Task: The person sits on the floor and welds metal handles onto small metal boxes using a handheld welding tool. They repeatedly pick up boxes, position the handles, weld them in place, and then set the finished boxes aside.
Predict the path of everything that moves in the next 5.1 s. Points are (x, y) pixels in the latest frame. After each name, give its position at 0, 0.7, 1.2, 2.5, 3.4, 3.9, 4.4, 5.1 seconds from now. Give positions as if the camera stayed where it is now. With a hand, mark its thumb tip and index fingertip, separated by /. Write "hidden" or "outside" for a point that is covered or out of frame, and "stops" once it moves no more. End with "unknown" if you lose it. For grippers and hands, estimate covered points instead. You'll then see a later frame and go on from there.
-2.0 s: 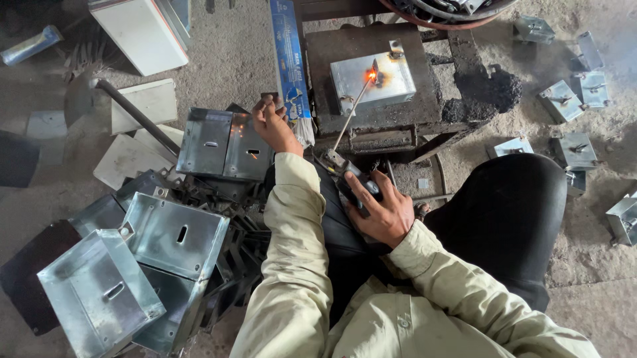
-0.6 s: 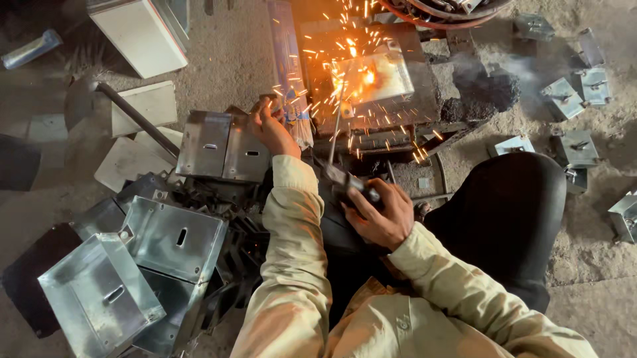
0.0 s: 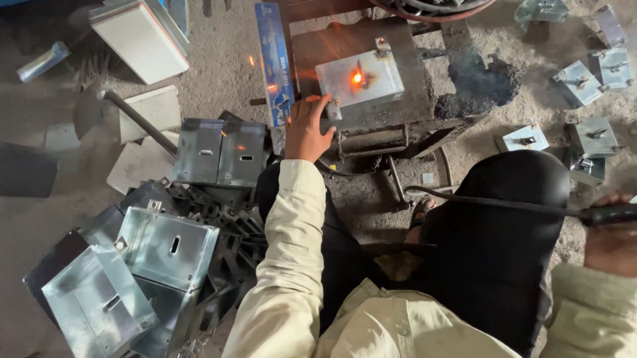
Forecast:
black welding electrode holder: (612, 213) (570, 220) stops
metal box with ring handle: (359, 82) (367, 97) (365, 128) (365, 134) (403, 130) hidden hidden hidden
left hand: (333, 131)/(328, 99) (310, 109)/(312, 116) (340, 172)/(343, 172) (334, 172)/(340, 174) (345, 179)/(350, 180) (423, 210)/(415, 202) (412, 232)/(406, 220) (414, 203)/(406, 198)
right hand: outside/(621, 205) (604, 221)/(594, 218) (430, 126)/(430, 118) (388, 161)/(403, 118) (412, 176)/(402, 161) (625, 158)/outside (551, 135)/(573, 127) (539, 199)/(547, 193)

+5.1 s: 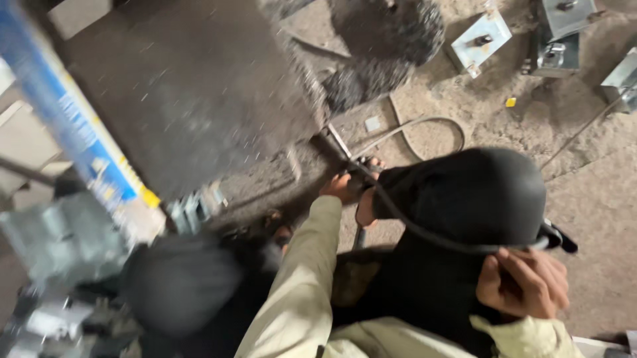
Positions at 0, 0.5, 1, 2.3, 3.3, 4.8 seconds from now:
slotted metal box: outside outside outside outside outside (265, 212)
ball-peen hammer: hidden hidden hidden (327, 307) (284, 185) (343, 222)
small dark metal chisel: hidden hidden hidden hidden (349, 257) (330, 292)
left hand: (360, 187)/(351, 178) (364, 181)/(357, 171) (370, 199)/(367, 189) (302, 351)/(301, 329) outside (335, 253)/(303, 228)
right hand: (496, 261)/(507, 255) (518, 280)/(527, 271) unknown

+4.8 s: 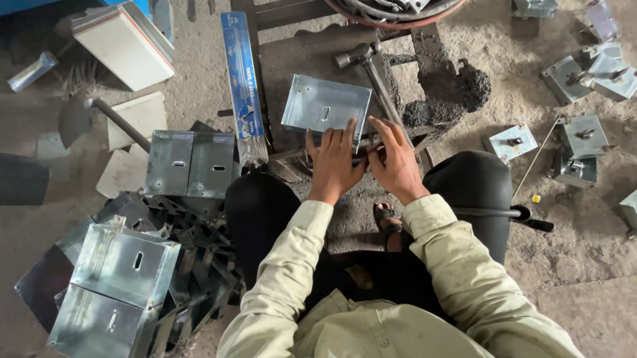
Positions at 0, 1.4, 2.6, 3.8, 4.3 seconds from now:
slotted metal box: (326, 107) (329, 120) (341, 106) (358, 147) (358, 147)
small dark metal chisel: (363, 154) (349, 166) (343, 151) (359, 171) (357, 170)
left hand: (367, 155)/(350, 125) (303, 167)/(317, 156) (314, 149)/(321, 139) (422, 13)/outside (397, 5)/outside
right hand: (373, 148)/(373, 115) (361, 163)/(371, 132) (352, 154)/(350, 139) (349, 173)/(347, 163) (347, 169)/(344, 161)

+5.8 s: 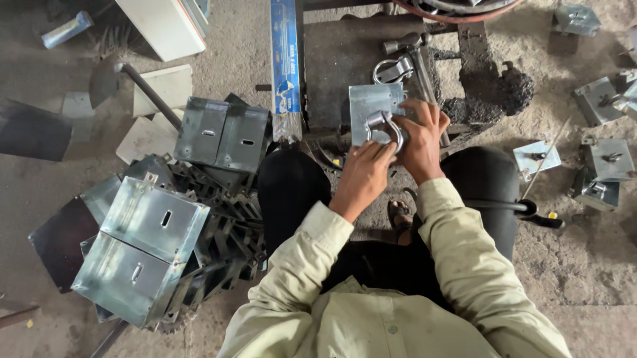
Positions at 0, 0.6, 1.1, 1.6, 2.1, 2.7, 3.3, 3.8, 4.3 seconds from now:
slotted metal box: (376, 113) (373, 123) (377, 124) (382, 122) (379, 121) (379, 121) (378, 121) (378, 125) (382, 125)
ball-peen hammer: (420, 70) (420, 70) (420, 70) (420, 70) (428, 71) (463, 116) (636, 261) (598, 236) (529, 60)
left hand: (389, 157)/(394, 144) (390, 169)/(383, 152) (396, 172)/(388, 150) (399, 172)/(392, 150) (401, 170)/(388, 147) (402, 167)/(393, 147) (401, 167)/(394, 147) stops
right hand: (397, 129)/(398, 119) (414, 105)/(407, 87) (397, 86)/(400, 63) unknown

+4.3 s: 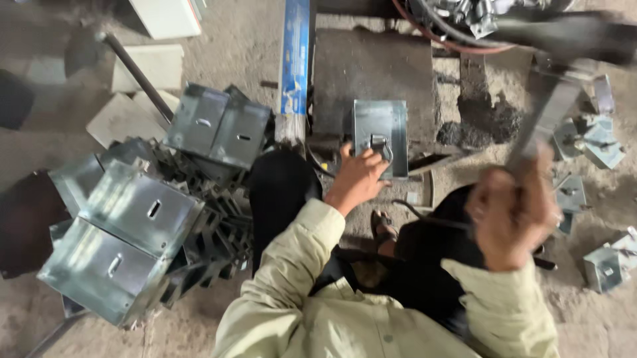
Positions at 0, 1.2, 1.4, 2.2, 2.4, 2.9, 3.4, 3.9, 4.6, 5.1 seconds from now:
black welding electrode holder: (542, 262) (542, 262) (542, 262) (542, 262) (542, 262) (542, 262) (542, 262) (542, 262) (625, 196) (548, 169)
slotted metal box: (380, 137) (380, 88) (387, 84) (383, 89) (384, 86) (370, 75) (362, 92) (354, 88) (376, 89) (376, 89)
ball-peen hammer: (552, 99) (449, 146) (501, 135) (445, 129) (429, 120) (447, 113) (432, 122) stops
metal ring handle: (379, 149) (388, 106) (396, 104) (390, 108) (392, 107) (376, 96) (360, 84) (352, 83) (367, 82) (375, 85)
left hand: (387, 179)/(386, 159) (383, 46)/(369, 69) (388, 45)/(376, 71) (386, 49)/(373, 74) (386, 47)/(372, 72) (352, 50)/(358, 71) (345, 119)/(336, 116) (351, 88)/(355, 76) (373, 75)/(365, 71) (374, 82)/(377, 75)
right hand: (500, 169)/(504, 148) (432, 178)/(433, 165) (454, 179)/(473, 154) (429, 174)/(445, 150) (430, 158)/(441, 136) (436, 156)/(434, 143) (451, 174)/(457, 162) (571, 285)/(514, 277) (561, 202)/(608, 212) (476, 189)/(541, 183)

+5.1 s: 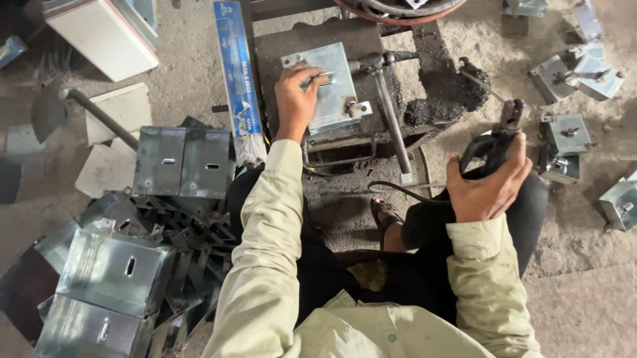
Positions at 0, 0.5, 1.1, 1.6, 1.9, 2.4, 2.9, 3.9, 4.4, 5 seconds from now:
black welding electrode holder: (493, 149) (485, 160) (416, 170) (411, 168) (408, 170) (412, 169) (414, 168) (407, 163) (409, 161) (560, 231)
right hand: (458, 158)/(522, 138) (466, 165)/(529, 150) (403, 182)/(456, 156) (394, 184)/(446, 156) (392, 185)/(442, 157) (391, 185)/(442, 157) (391, 184)/(446, 158) (385, 182)/(438, 153) (387, 180)/(438, 151) (585, 220)/(566, 208)

